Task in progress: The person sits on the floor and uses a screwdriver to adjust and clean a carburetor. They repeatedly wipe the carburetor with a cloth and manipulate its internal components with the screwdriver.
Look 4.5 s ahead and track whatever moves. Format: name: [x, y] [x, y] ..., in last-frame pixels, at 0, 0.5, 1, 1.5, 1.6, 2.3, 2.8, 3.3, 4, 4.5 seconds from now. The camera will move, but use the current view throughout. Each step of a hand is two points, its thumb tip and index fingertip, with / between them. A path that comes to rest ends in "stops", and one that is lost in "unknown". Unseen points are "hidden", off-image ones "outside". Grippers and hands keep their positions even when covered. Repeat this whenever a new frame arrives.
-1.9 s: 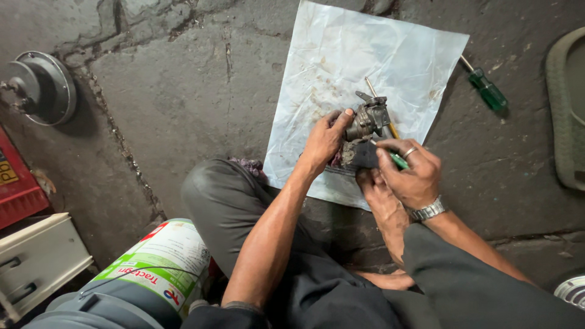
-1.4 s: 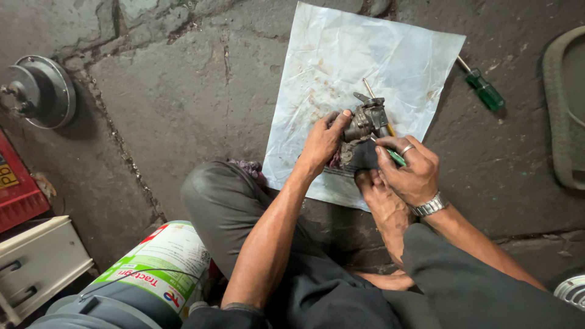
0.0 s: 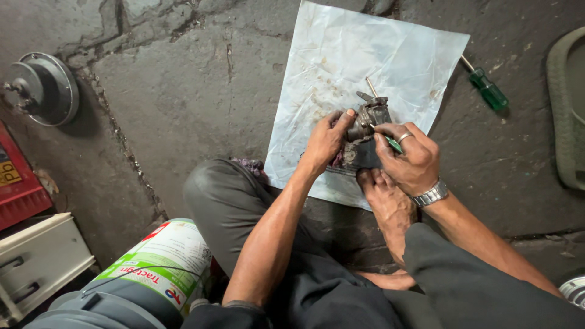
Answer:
small green screwdriver: [389, 141] [394, 142] [405, 142] [442, 131] [441, 132] [432, 136] [390, 156] [398, 112] stops
purple and grey rag: [346, 157] [346, 157] [346, 157] [337, 144] [363, 144] [330, 144] [332, 146] [404, 140] [374, 132] [368, 131]
left hand: [350, 111]/[354, 125] [360, 116]/[349, 122] [367, 124]/[352, 122] [337, 123]/[333, 115] [377, 132]/[363, 108] [295, 131]/[317, 117] [323, 134]/[327, 133] [391, 170]/[363, 115] [364, 144]/[364, 101] [355, 135]/[362, 95]
right hand: [379, 135]/[381, 126] [384, 138]/[384, 130] [393, 139]/[391, 130] [431, 124]/[432, 115] [428, 123]/[427, 116] [419, 132]/[420, 120] [392, 152]/[394, 144] [397, 139]/[403, 116] [375, 150]/[368, 123] [367, 153]/[370, 122]

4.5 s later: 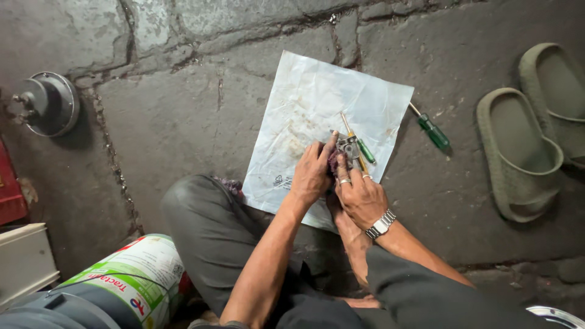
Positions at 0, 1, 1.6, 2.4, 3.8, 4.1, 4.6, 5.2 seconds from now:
metal carburetor: [346, 152] [345, 150] [342, 153] [343, 150] [345, 153] [343, 155] [342, 151] [325, 164]
purple and grey rag: [336, 161] [340, 165] [351, 204] [341, 162] [386, 155] [359, 156] [386, 167] [363, 157]
left hand: [329, 167]/[335, 131] [339, 164]/[336, 129] [342, 177]/[335, 131] [343, 174]/[328, 128] [342, 175]/[328, 124] [343, 179]/[329, 127] [345, 175]/[329, 125] [310, 153]/[327, 159]
right hand: [339, 183]/[341, 155] [338, 192]/[340, 168] [356, 199]/[358, 191] [345, 178]/[340, 153] [377, 160]/[391, 140] [358, 169]/[355, 147] [388, 168]/[383, 159] [372, 152]/[365, 143]

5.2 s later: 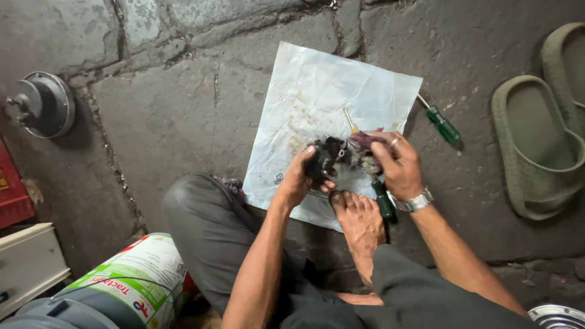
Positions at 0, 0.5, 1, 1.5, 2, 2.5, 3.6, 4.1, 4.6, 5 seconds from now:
small green screwdriver: [366, 141] [366, 141] [366, 141] [366, 141] [366, 141] [366, 141] [347, 159] [340, 154] [337, 145] [343, 154]
purple and grey rag: [366, 151] [343, 141] [352, 136] [332, 143] [342, 148] [382, 187] [334, 201] stops
left hand: [310, 147]/[328, 151] [306, 142]/[319, 159] [305, 138]/[318, 157] [305, 140]/[318, 158] [308, 136]/[319, 157] [308, 138]/[319, 161] [309, 136]/[321, 162] [308, 136]/[319, 160] [313, 134]/[323, 156] [309, 134]/[322, 150]
right hand: [375, 145]/[367, 135] [348, 155]/[327, 141] [367, 146]/[343, 141] [332, 163]/[316, 144] [350, 168]/[338, 156] [381, 177]/[370, 163] [357, 165]/[348, 150] [341, 158]/[340, 146] [337, 153]/[333, 137] [345, 159]/[341, 148]

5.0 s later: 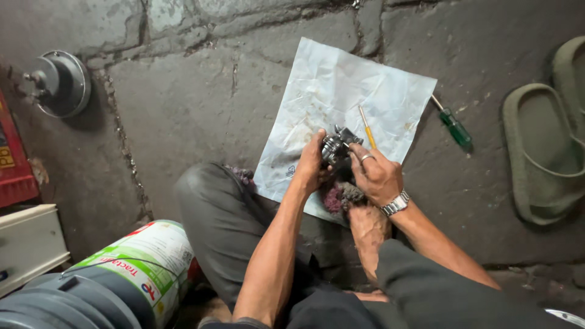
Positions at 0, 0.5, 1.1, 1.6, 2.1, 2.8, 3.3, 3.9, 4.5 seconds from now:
small green screwdriver: [354, 152] [363, 156] [370, 139] [367, 135] [358, 137] [358, 135] [367, 135] [360, 154] [334, 178]
right hand: [355, 157]/[352, 145] [356, 155]/[354, 148] [359, 145]/[364, 141] [359, 143]/[362, 139] [352, 147]/[354, 140] [352, 145]/[356, 139] [355, 143]/[358, 145] [349, 155]/[344, 147] [342, 184]/[333, 170]

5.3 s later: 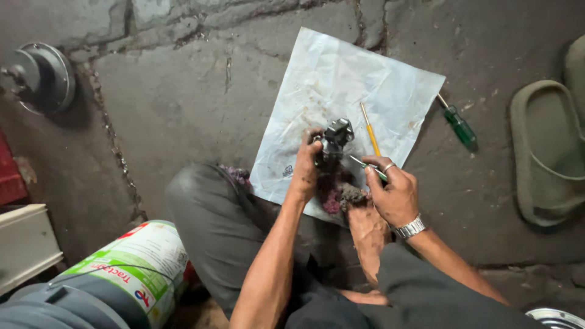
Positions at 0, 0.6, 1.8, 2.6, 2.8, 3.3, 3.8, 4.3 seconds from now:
small green screwdriver: [370, 168] [362, 156] [357, 152] [352, 160] [353, 155] [356, 147] [356, 154] [366, 152]
right hand: [368, 168]/[364, 158] [356, 152]/[356, 144] [360, 149]/[353, 148] [352, 156]/[351, 145] [351, 156]/[352, 145] [354, 151]/[353, 139] [356, 154]/[354, 144] [362, 148]/[357, 146]

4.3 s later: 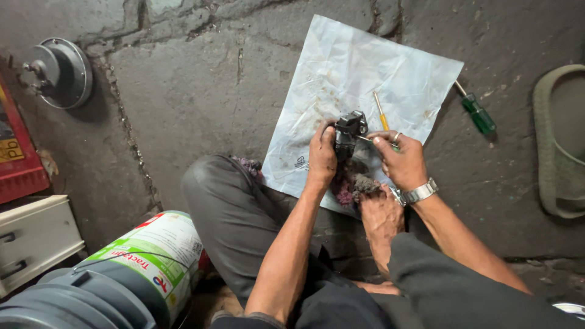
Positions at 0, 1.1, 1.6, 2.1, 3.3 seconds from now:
small green screwdriver: [379, 143] hidden hidden hidden [348, 153]
left hand: [330, 128]/[338, 124] [336, 81]/[335, 68] unknown

